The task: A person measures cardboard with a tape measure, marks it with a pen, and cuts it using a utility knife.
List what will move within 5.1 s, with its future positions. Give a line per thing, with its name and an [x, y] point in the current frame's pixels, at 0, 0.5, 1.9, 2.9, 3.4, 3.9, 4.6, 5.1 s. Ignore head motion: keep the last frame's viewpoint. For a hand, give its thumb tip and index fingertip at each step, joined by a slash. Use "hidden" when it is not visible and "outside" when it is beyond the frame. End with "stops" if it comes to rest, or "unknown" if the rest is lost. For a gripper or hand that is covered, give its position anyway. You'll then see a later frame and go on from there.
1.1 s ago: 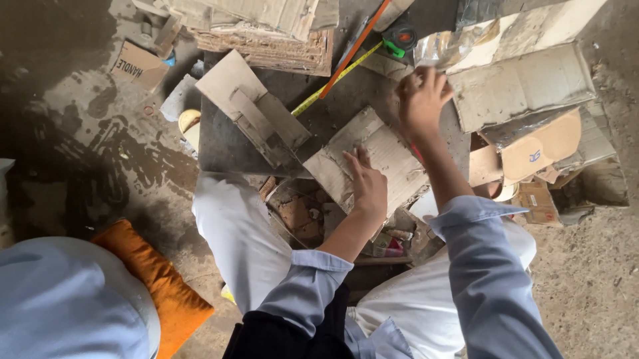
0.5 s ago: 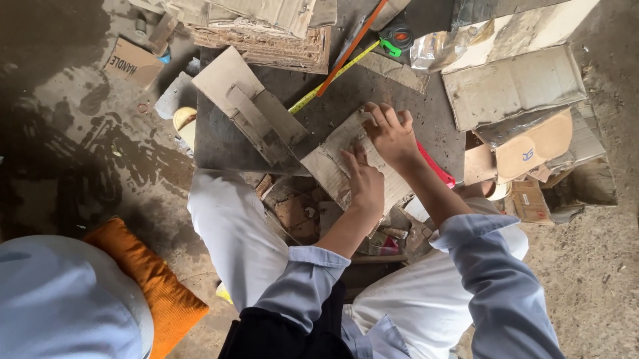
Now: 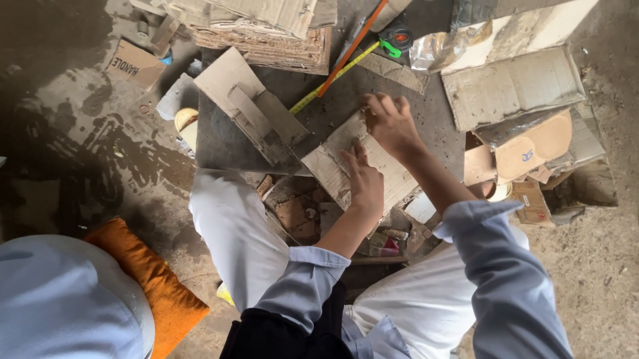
worn cardboard sheet with folded flap: [361, 168] [360, 165] [374, 175] [375, 174] [372, 169] [378, 170] [379, 174] [367, 164]
left hand: [368, 181]/[357, 180] [368, 183]/[363, 181] [414, 197]/[404, 163] [343, 182]/[338, 211] [336, 182]/[337, 204] [341, 182]/[340, 200] [339, 178]/[337, 196] [334, 176]/[330, 193]
right hand: [371, 118]/[370, 121] [362, 115]/[371, 115] [501, 184]/[474, 146] [345, 199]/[350, 192] [356, 203]/[361, 200] [383, 227]/[388, 230] [412, 262]/[414, 266] [378, 241]/[380, 225]

